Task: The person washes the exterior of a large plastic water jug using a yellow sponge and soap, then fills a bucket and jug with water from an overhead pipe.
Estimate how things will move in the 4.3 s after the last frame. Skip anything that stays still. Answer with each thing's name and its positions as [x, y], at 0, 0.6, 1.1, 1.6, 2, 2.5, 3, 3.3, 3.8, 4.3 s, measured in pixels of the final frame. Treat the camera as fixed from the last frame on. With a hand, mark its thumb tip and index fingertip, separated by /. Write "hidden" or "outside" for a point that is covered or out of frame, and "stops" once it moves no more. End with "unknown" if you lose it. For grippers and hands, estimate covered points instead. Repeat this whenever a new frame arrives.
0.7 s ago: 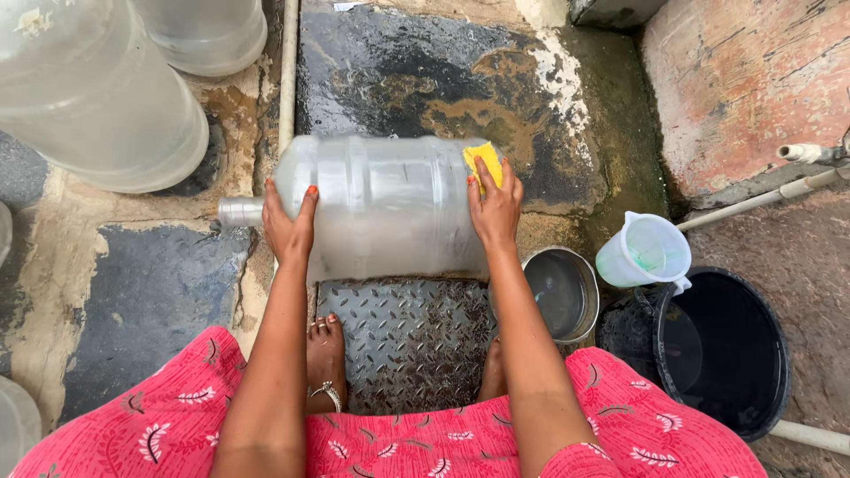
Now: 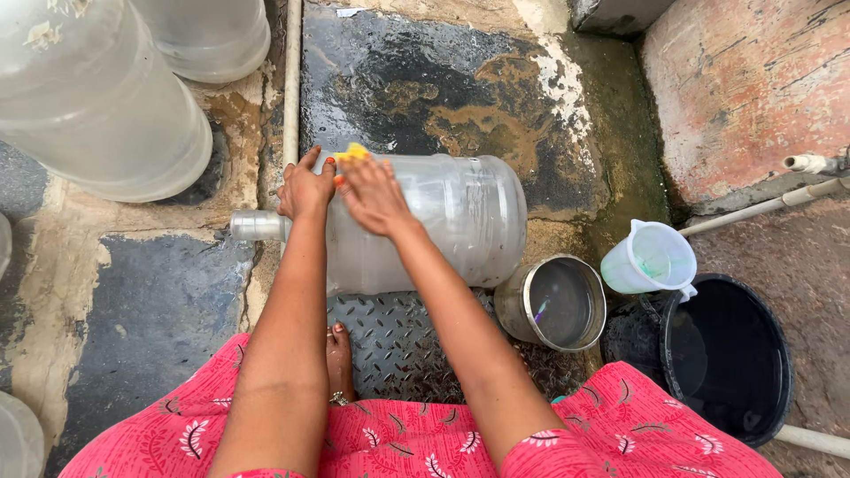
large clear plastic water jug: [398, 223] [392, 219] [397, 210] [394, 208] [390, 201] [409, 232] [400, 228] [408, 226] [397, 222] [402, 220]
yellow sponge: [353, 159] [521, 182] [508, 160] [498, 163] [523, 188] [383, 187] [428, 189] [457, 190] [506, 192] [465, 213]
left hand: [331, 165]/[313, 150] [327, 160]/[322, 149] [362, 169]/[335, 153] [351, 152]/[331, 145] [301, 188]/[274, 168] [329, 196]/[305, 173] [327, 192]/[305, 174] [322, 191]/[303, 169] [320, 183]/[305, 166] [319, 178]/[305, 162]
right hand: [349, 181]/[354, 161] [495, 181]/[512, 176] [499, 157]/[501, 157] [463, 184]/[485, 157] [489, 189]/[517, 178] [347, 210]/[368, 173] [415, 173]/[431, 158] [330, 167]/[337, 151] [486, 197]/[504, 170] [432, 237]/[453, 202]

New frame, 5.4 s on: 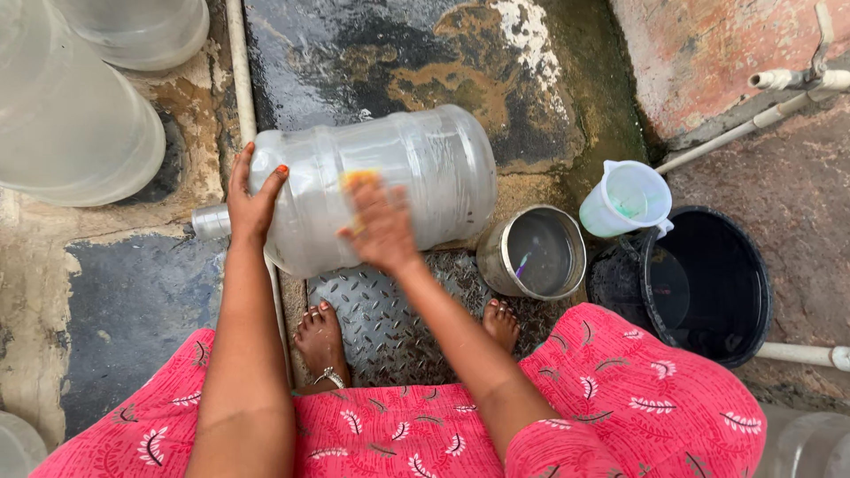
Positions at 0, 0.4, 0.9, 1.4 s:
large clear plastic water jug: [364, 191] [361, 188] [342, 206] [348, 206]
yellow sponge: [361, 185] [421, 221] [475, 255] [451, 272]
left hand: [285, 173]/[251, 144] [257, 147]/[255, 142] [208, 207]/[180, 228] [188, 194]/[176, 228]
right hand: [339, 227]/[354, 178] [493, 199]/[506, 194] [481, 198]/[469, 227] [472, 153]/[469, 166]

